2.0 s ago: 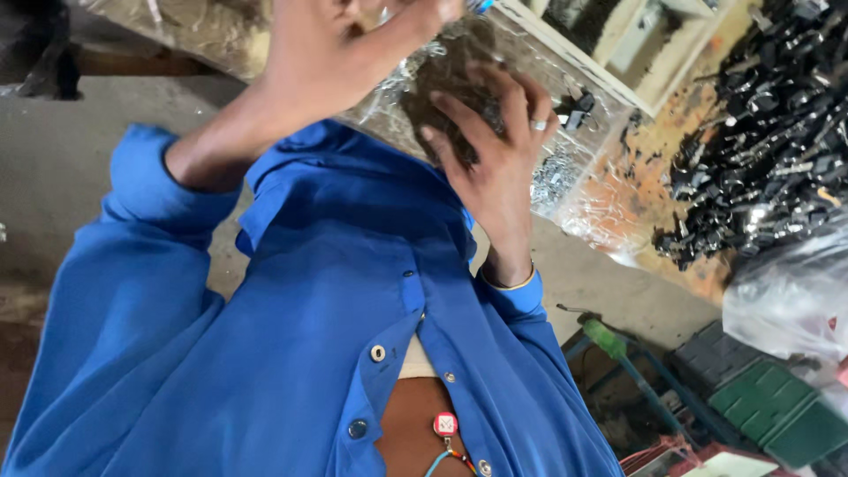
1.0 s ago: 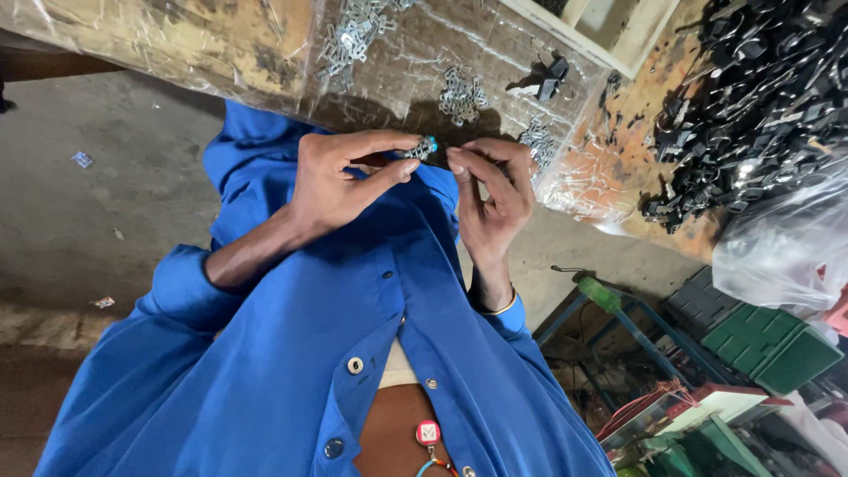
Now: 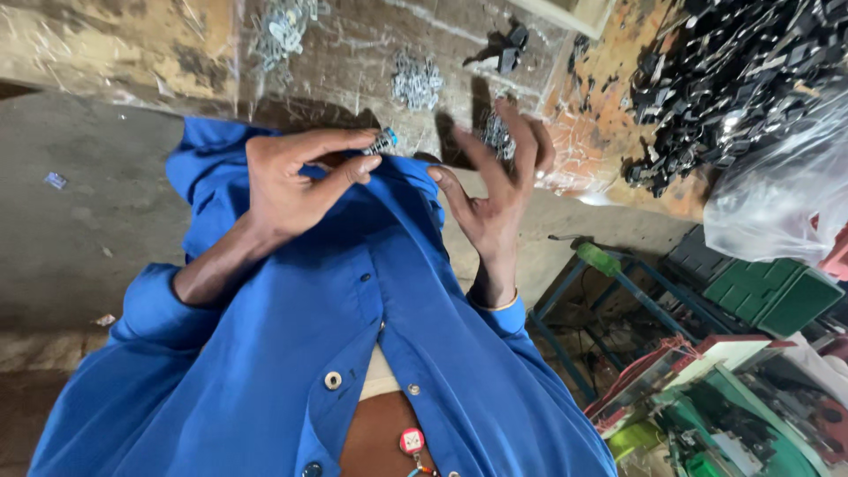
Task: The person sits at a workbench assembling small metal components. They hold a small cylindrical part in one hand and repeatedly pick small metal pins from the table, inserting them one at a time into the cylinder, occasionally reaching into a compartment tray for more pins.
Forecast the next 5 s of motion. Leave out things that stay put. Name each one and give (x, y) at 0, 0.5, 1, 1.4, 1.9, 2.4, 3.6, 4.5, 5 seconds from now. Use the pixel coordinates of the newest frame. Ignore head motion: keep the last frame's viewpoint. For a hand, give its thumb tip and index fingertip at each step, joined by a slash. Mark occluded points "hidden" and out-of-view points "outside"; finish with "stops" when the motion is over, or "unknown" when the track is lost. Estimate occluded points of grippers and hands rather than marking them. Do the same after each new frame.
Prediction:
small metal lock cylinder with blue end: (382, 142) (383, 137) (392, 134) (395, 151) (367, 128) (374, 125) (329, 103) (335, 102) (293, 96)
left hand: (370, 161)/(369, 133) (371, 156)/(370, 131) (380, 154)/(379, 130) (380, 169)/(380, 146) (355, 148)/(353, 126) (361, 144)/(359, 121) (321, 127)/(310, 105) (323, 122)/(319, 105) (288, 118)/(276, 101)
right hand: (431, 170)/(465, 131) (431, 168)/(437, 164) (404, 146)/(428, 132) (453, 143)/(469, 118) (436, 165)/(445, 151) (402, 144)/(408, 134) (350, 131)/(352, 122) (346, 119)/(360, 99) (343, 128)/(335, 123)

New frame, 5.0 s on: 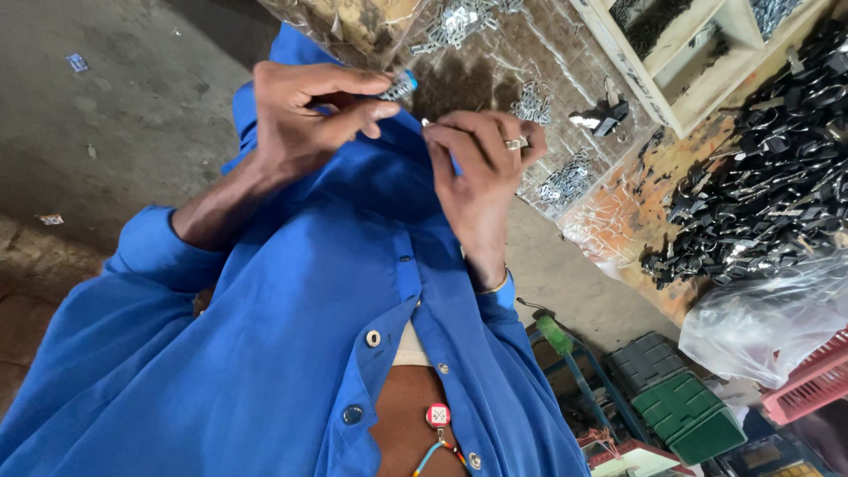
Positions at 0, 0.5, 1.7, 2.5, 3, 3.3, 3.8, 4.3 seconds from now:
small metal lock cylinder with blue end: (399, 87) (452, 128) (448, 128) (447, 127) (460, 149) (459, 152) stops
bunch of black-headed keys: (606, 118) (606, 118) (606, 118) (606, 118) (606, 118) (606, 118) (567, 223) (523, 175)
left hand: (385, 104)/(384, 85) (433, 142)/(439, 120) (422, 138)/(433, 123) (433, 141)/(434, 122) (436, 159)/(444, 150) (450, 182)/(471, 172) (454, 156)/(471, 146) (455, 155)/(467, 142)
right hand: (428, 131)/(429, 124) (493, 148)/(504, 143) (476, 129)/(491, 109) (470, 154)/(502, 142) (448, 167)/(479, 143) (451, 190)/(477, 177) (561, 193)/(574, 184) (503, 175)/(521, 160)

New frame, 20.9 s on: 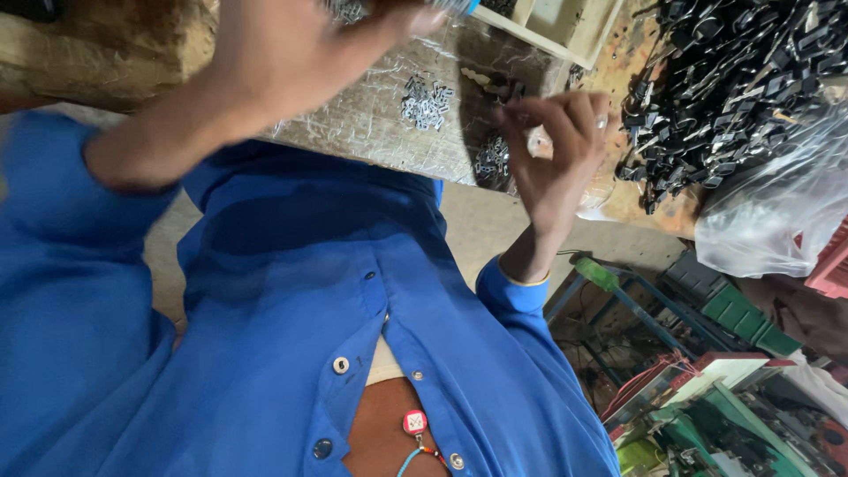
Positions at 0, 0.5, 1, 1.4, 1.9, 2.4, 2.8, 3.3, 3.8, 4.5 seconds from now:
small metal lock cylinder with blue end: (457, 5) (377, 165) (375, 155) (381, 148) (382, 146) (393, 145) (398, 142) (389, 150) (387, 150) (393, 140)
bunch of black-headed keys: (501, 89) (502, 69) stops
left hand: (418, 23)/(409, 18) (368, 172)/(364, 144) (365, 166)/(364, 144) (369, 161)/(367, 140) (371, 158)/(368, 139) (385, 162)/(379, 139) (382, 162)/(382, 147) (377, 164)/(374, 145) (377, 163)/(371, 143) (382, 157)/(377, 136)
right hand: (494, 116)/(514, 118) (397, 180)/(435, 132) (411, 172)/(433, 135) (421, 169)/(449, 132) (424, 169)/(434, 147) (420, 160)/(422, 142) (405, 162)/(425, 139) (436, 178)/(470, 141) (438, 178)/(454, 161) (413, 155)/(425, 139)

